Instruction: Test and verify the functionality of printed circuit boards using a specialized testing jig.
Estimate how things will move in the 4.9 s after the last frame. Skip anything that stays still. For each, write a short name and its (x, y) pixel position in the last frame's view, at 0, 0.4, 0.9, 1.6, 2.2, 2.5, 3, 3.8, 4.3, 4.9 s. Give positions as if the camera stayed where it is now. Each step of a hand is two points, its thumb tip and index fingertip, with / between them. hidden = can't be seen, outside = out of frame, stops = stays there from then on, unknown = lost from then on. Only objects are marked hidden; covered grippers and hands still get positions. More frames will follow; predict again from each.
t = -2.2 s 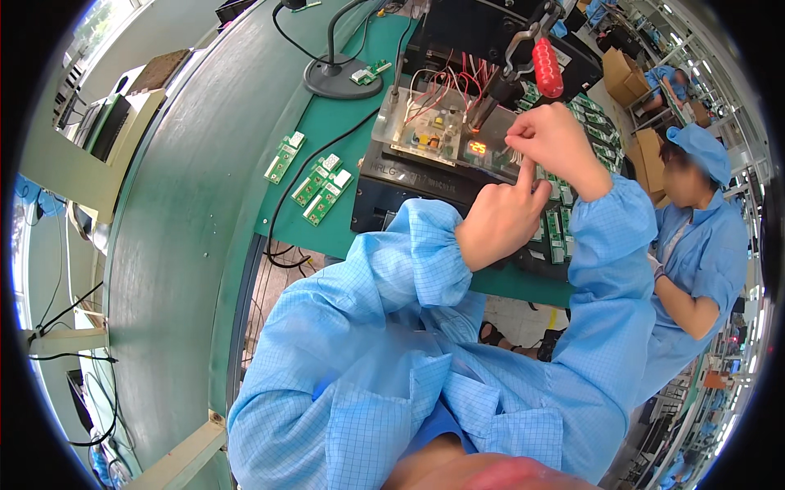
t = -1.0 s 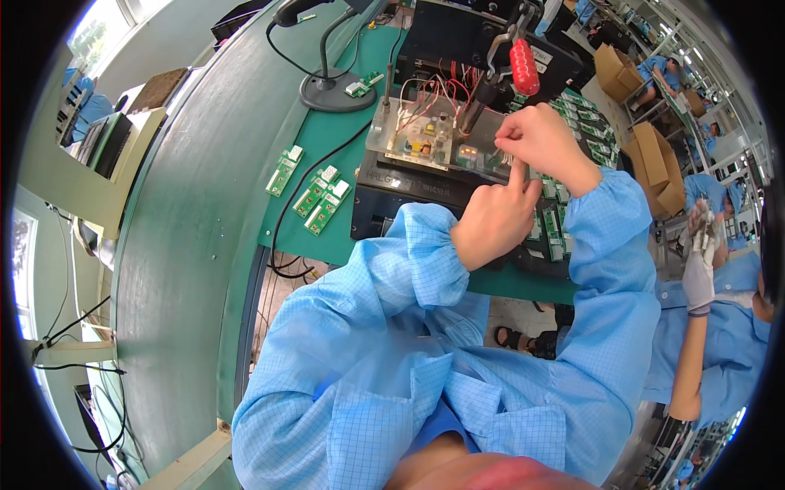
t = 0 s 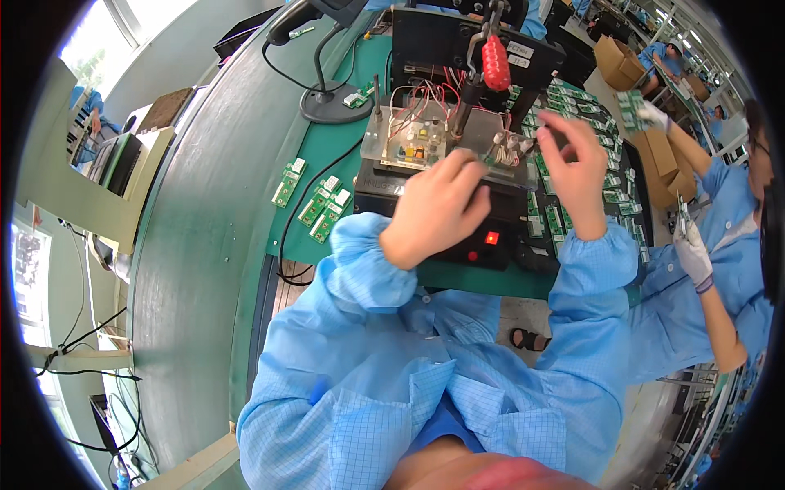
red-handled jig clamp lever: (495, 62) (515, 35) (492, 24) (496, 63) stops
left hand: (482, 191)/(480, 174) (438, 213)/(437, 207) (423, 196)/(421, 191) (462, 138)/(502, 123) (450, 148)/(488, 135) (457, 153)/(498, 140) (452, 154)/(500, 136) (448, 145)/(507, 135) (448, 145)/(508, 137) (453, 149)/(505, 138)
right hand: (544, 129)/(544, 112) (486, 31)/(476, 12) outside (524, 113)/(523, 89) (507, 143)/(510, 134) (507, 147)/(512, 140) (504, 144)/(512, 140) (508, 143)/(511, 139) stops

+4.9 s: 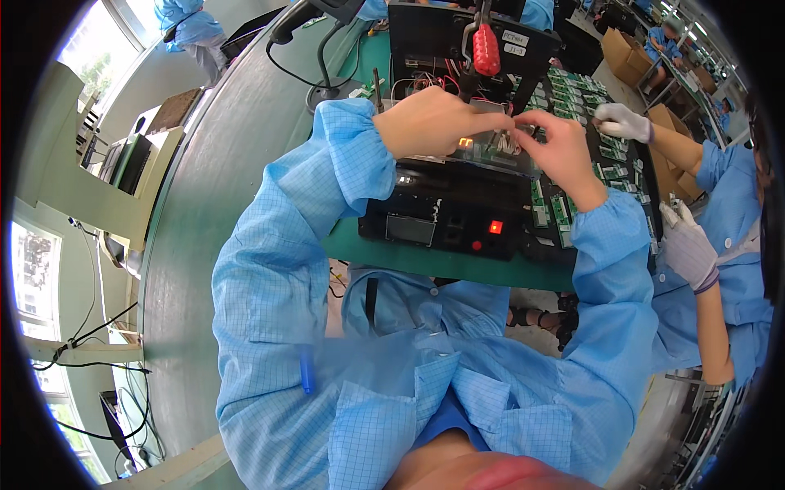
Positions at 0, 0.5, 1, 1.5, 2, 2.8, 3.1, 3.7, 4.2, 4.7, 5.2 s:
left hand: (455, 138)/(506, 126) (465, 130)/(520, 117) (457, 134)/(505, 120) (466, 135)/(509, 119) (457, 124)/(511, 115) (459, 118)/(502, 108) (458, 125)/(488, 109) (459, 138)/(504, 124) (463, 128)/(507, 118) (465, 139)/(503, 119) (459, 134)/(502, 121)
right hand: (513, 136)/(515, 127) (526, 136)/(528, 127) (507, 132)/(516, 128) (512, 133)/(518, 128) (510, 133)/(517, 128) (503, 123)/(506, 114) (509, 124)/(510, 115) (502, 135)/(508, 133) (509, 130)/(514, 129) stops

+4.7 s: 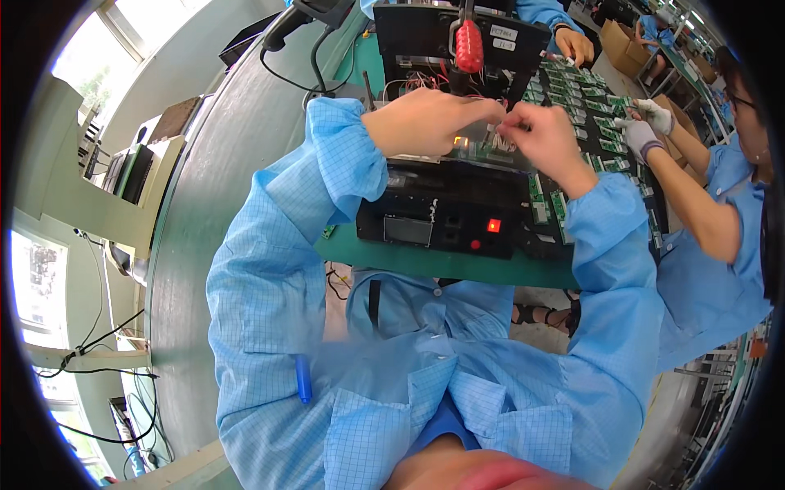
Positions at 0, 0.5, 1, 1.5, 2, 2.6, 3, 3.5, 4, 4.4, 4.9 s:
left hand: (458, 140)/(496, 119) (452, 136)/(495, 120) (489, 178)/(511, 153) (521, 185)/(530, 150) (519, 192)/(527, 159) (517, 192)/(525, 161) (518, 194)/(522, 168) (518, 194)/(520, 175) (517, 196)/(520, 177) (517, 194)/(520, 176) (519, 191)/(519, 170)
right hand: (501, 130)/(508, 127) (501, 131)/(510, 127) (510, 105)/(510, 100) (493, 125)/(493, 112) (490, 129)/(492, 117) (490, 129)/(489, 122) (492, 130)/(492, 124) (491, 129)/(492, 124) (491, 130)/(491, 122) (491, 128)/(490, 124) (504, 122)/(503, 111)

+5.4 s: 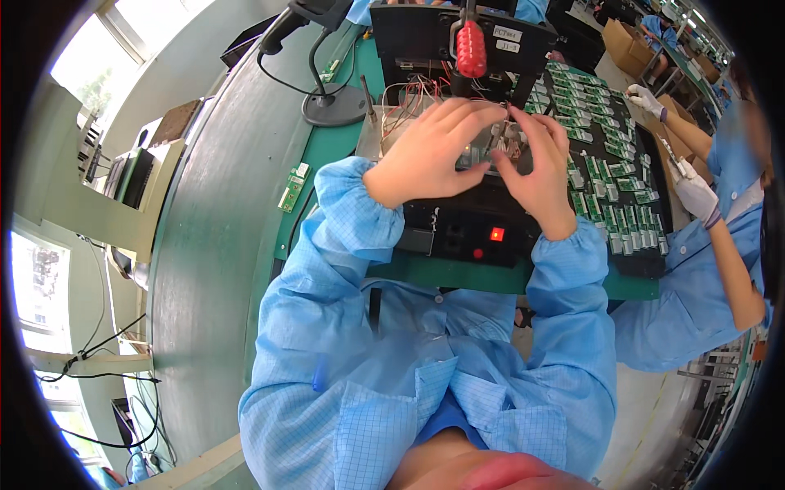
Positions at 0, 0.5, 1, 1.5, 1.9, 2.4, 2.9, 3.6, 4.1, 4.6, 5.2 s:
red-handled jig clamp lever: (471, 49) (471, 49) (471, 49) (471, 49) (469, 19) (470, 50) stops
left hand: (484, 160)/(501, 111) (479, 178)/(491, 102) (477, 182)/(491, 103) (478, 173)/(493, 122) (482, 171)/(494, 113) (484, 181)/(495, 126) (485, 177)/(503, 110) (483, 176)/(496, 103) (494, 187)/(496, 105) (496, 205)/(497, 106) (493, 209)/(494, 105)
right hand: (500, 153)/(511, 111) (488, 172)/(516, 122) (486, 171)/(520, 122) (500, 148)/(543, 100) (448, 7)/outside (459, 71)/(454, 39) (522, 133)/(516, 106) (505, 171)/(508, 113) (491, 179)/(512, 108) (496, 184)/(511, 109) (494, 184)/(511, 113)

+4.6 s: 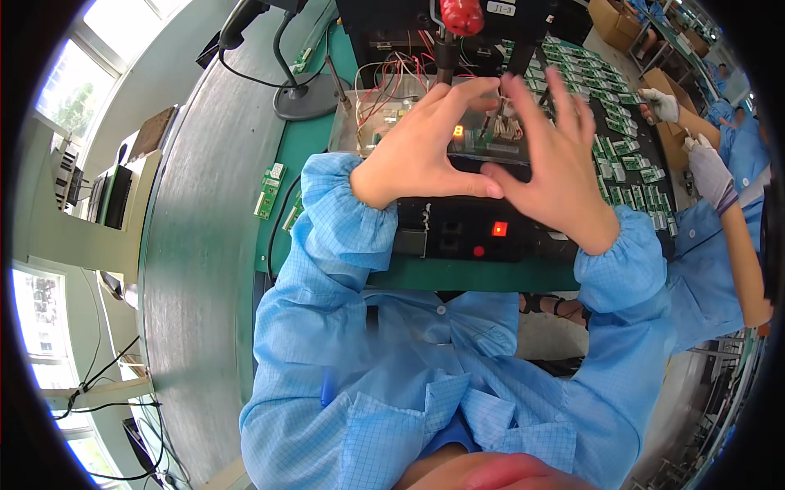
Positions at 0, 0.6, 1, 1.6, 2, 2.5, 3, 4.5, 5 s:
left hand: (498, 198)/(493, 81) (495, 203)/(489, 79) (497, 194)/(491, 78) (495, 191)/(489, 78) (493, 190)/(495, 78) (496, 186)/(492, 79) (495, 186)/(491, 77) (487, 189)/(490, 76) (498, 178)/(495, 73)
right hand: (496, 171)/(510, 84) (493, 172)/(510, 88) (495, 169)/(510, 83) (513, 163)/(537, 79) (501, 155)/(535, 66) (494, 169)/(508, 80) (492, 164)/(509, 80) (514, 154)/(533, 76) (520, 146)/(539, 83)

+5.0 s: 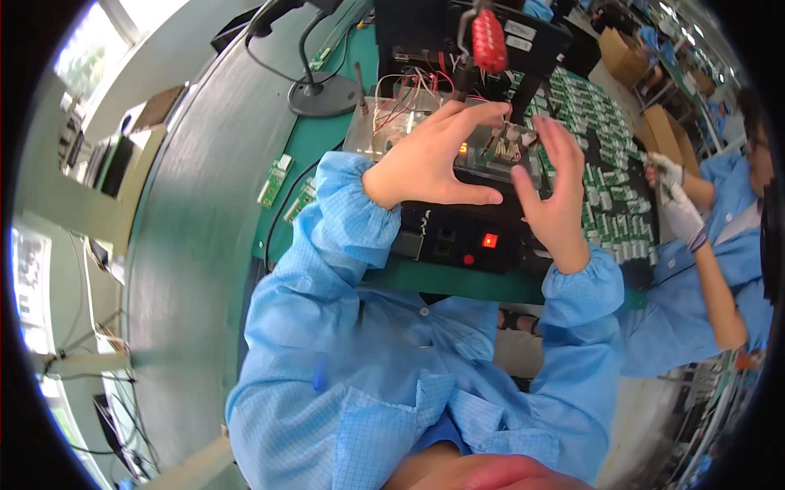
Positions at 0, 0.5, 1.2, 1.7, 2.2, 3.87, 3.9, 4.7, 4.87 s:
green circuit board with LED display: (486, 157) (486, 157) (486, 157) (478, 155) (494, 210) (509, 243) (510, 242) (451, 252) (446, 251)
left hand: (492, 196)/(502, 102) (436, 232)/(443, 208) (448, 181)/(446, 164) (451, 157)/(449, 134) (454, 222)/(449, 184) (447, 242)/(456, 195) (449, 243)/(458, 197) (396, 256)/(401, 231) (321, 207)/(308, 183)
right hand: (515, 169)/(540, 114) (491, 77)/(484, 25) outside (614, 90)/(591, 83) (539, 230)/(550, 195) (543, 276)/(569, 244) (544, 278)/(570, 246) (487, 271)/(497, 242) (481, 272)/(487, 246)

